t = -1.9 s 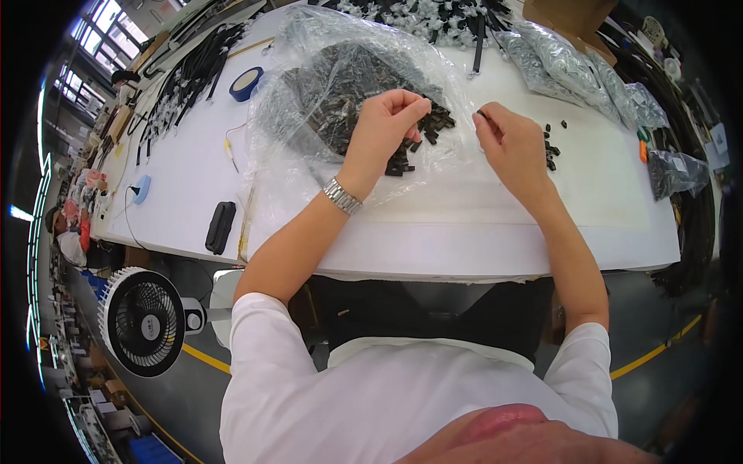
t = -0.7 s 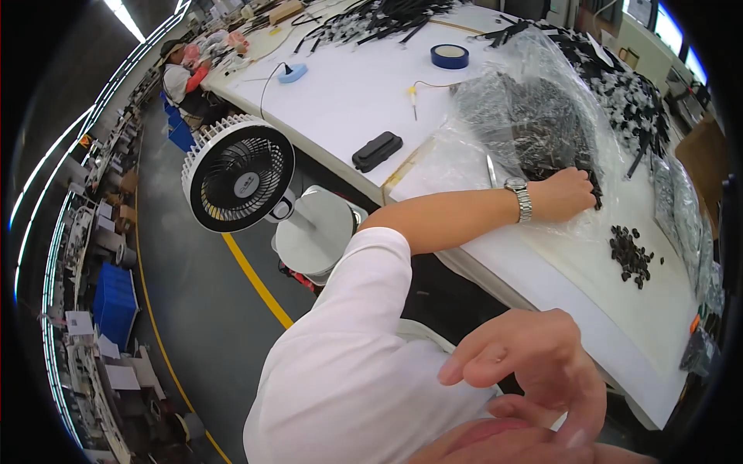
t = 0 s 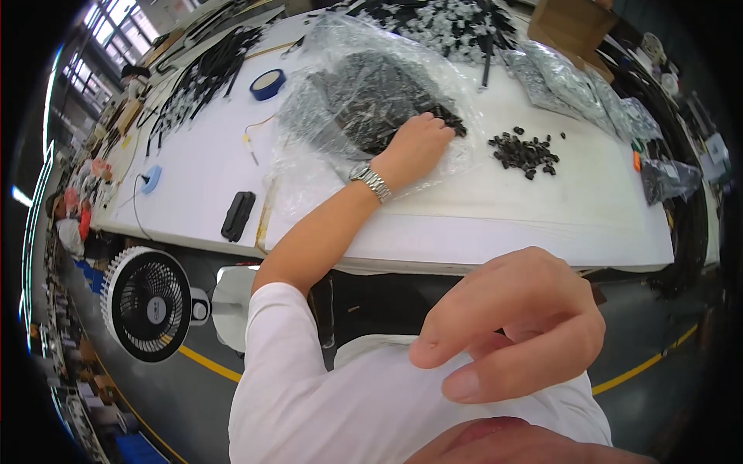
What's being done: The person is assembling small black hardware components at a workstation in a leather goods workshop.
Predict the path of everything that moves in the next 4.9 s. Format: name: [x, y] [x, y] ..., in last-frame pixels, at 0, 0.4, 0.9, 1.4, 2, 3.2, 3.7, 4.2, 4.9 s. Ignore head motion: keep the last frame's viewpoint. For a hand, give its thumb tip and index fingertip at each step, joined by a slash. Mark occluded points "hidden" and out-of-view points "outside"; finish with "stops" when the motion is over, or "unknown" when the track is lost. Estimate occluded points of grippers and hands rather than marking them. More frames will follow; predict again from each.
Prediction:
small black hardware piece: hidden hidden hidden [438, 117] [453, 122] [454, 142] [450, 135] [452, 124] [450, 137]
left hand: [444, 144]/[445, 142] [440, 141]/[442, 140] [427, 142]/[426, 142] [437, 118]/[441, 119] [460, 138]/[467, 119] [449, 137]/[453, 142] [448, 138]/[446, 142] [450, 130]/[445, 130] [447, 135]/[447, 136]
right hand: [445, 383]/[460, 396] [469, 144]/[481, 140] [456, 128]/[463, 127] [454, 130]/[457, 130] [462, 126]/[456, 131] [456, 129]/[451, 131] [455, 136]/[459, 137] [458, 128]/[455, 132] [456, 129]/[445, 137]

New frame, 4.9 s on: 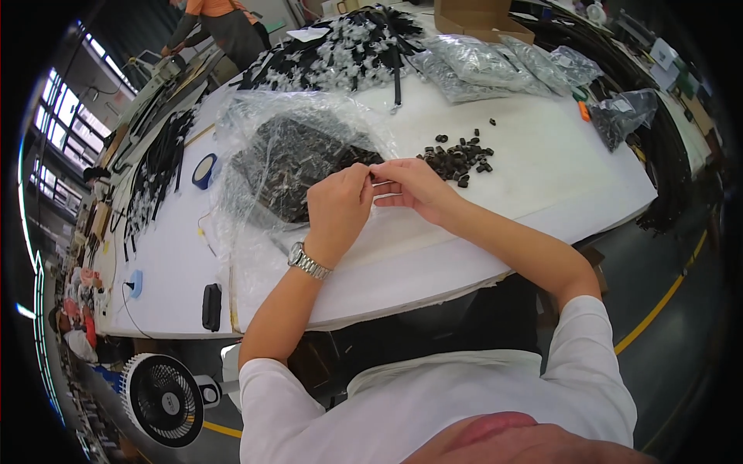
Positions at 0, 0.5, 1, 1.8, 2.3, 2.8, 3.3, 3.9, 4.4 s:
small black hardware piece: [371, 175] [372, 172] [375, 176] [380, 192] [380, 192] [386, 160] [369, 173] [373, 167] [378, 173]
left hand: [367, 175]/[367, 176] [368, 176]/[368, 174] [369, 177]/[371, 173] [379, 190]/[373, 188] [379, 194]/[378, 193] [377, 160]/[385, 160] [363, 174]/[372, 165] [366, 166]/[372, 160] [372, 174]/[371, 170]
right hand: [375, 165]/[369, 175] [378, 163]/[373, 170] [380, 172]/[375, 175] [381, 188]/[385, 186] [385, 193]/[389, 189] [392, 162]/[393, 157] [381, 170]/[370, 163] [382, 167]/[373, 161] [384, 174]/[377, 164]

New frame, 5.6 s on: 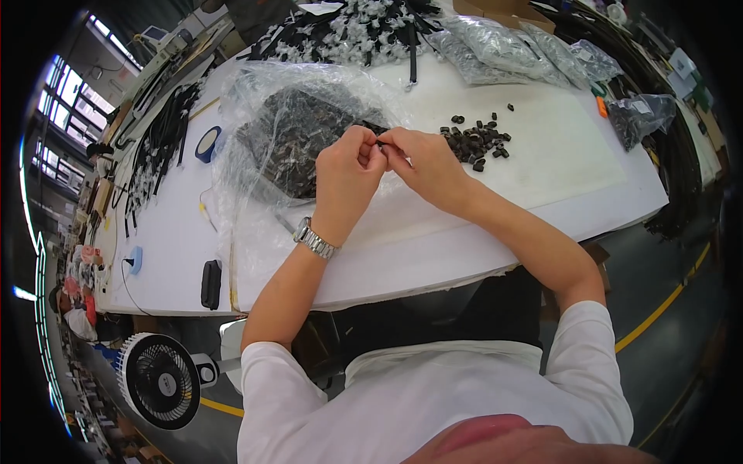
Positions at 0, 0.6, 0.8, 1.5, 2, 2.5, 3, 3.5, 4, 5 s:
right hand: [389, 147]/[385, 141] [390, 141]/[383, 142] [389, 141]/[381, 140] [386, 139]/[378, 142] [389, 137]/[381, 142] [391, 137]/[380, 145] [394, 132]/[385, 143] [393, 137]/[387, 150] [387, 152]/[384, 161] [390, 137]/[378, 148]

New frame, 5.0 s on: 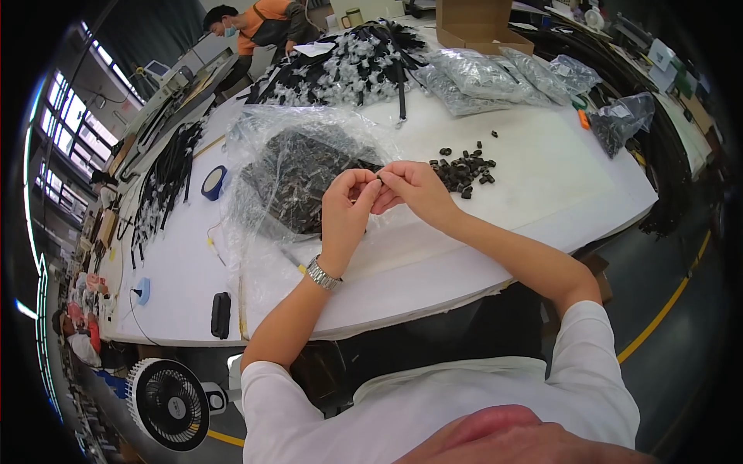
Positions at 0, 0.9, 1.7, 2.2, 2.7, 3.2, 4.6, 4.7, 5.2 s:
small black hardware piece: [378, 175] [385, 176] [383, 175] [390, 178] [435, 158] hidden hidden hidden hidden
small black hardware piece: hidden hidden hidden hidden hidden [358, 173] [400, 162] [400, 163] [405, 171]
left hand: [377, 180]/[378, 179] [379, 175]/[384, 176] [372, 170]/[383, 173] [379, 179]/[386, 182] [375, 183]/[367, 182] [360, 174]/[360, 175] [392, 173]/[396, 181] [390, 173]/[394, 180] [391, 180]/[399, 186]
right hand: [385, 171]/[375, 183] [391, 173]/[384, 182] [386, 184]/[384, 174] [395, 184]/[397, 181] [442, 161]/[441, 153] [379, 183]/[375, 177] [409, 149]/[402, 151] [407, 148]/[402, 152] [405, 150]/[407, 157]

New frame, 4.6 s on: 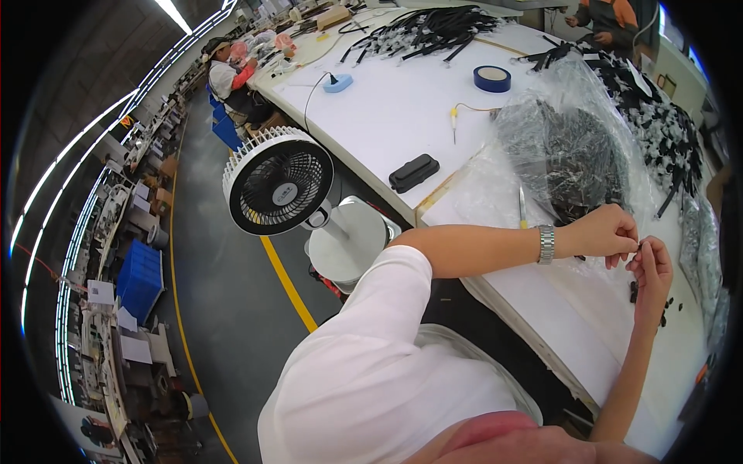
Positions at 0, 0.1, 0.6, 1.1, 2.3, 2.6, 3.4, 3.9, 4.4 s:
small black hardware piece: [639, 246] [638, 246] [636, 257] [624, 232] [628, 242] [630, 244] [626, 251] [616, 253] [614, 247]
left hand: [633, 248]/[627, 254] [632, 246]/[627, 252] [631, 252]/[628, 262] [619, 243]/[615, 247] [624, 240]/[620, 238] [627, 241]/[630, 237] [624, 247]/[628, 245] [617, 251]/[617, 248] [609, 245]/[610, 245]
right hand: [648, 244]/[643, 238] [648, 242]/[642, 238] [646, 242]/[641, 246] [630, 236]/[625, 238] [631, 245]/[627, 245] [636, 245]/[630, 244] [633, 251]/[628, 250] [619, 256]/[617, 253] [615, 253]/[618, 254]

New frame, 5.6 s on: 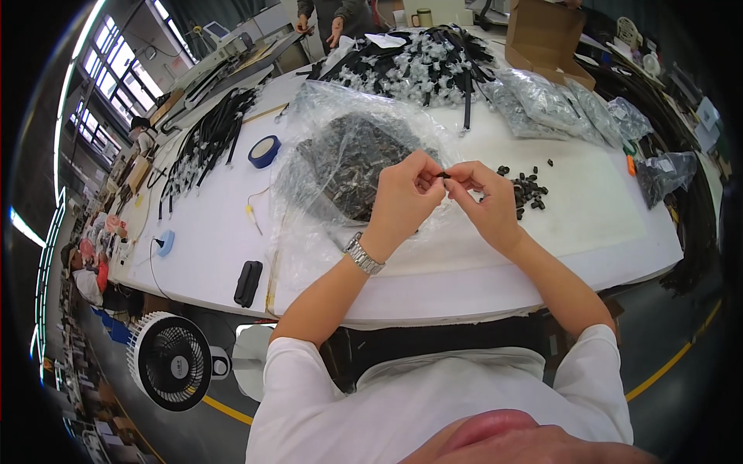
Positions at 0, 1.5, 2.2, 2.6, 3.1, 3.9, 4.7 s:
right hand: [452, 180]/[450, 171] [453, 182]/[455, 180] [448, 179]/[448, 179] [448, 180]/[444, 180] [447, 177]/[440, 177] [448, 184]/[442, 184] [454, 175]/[446, 179]

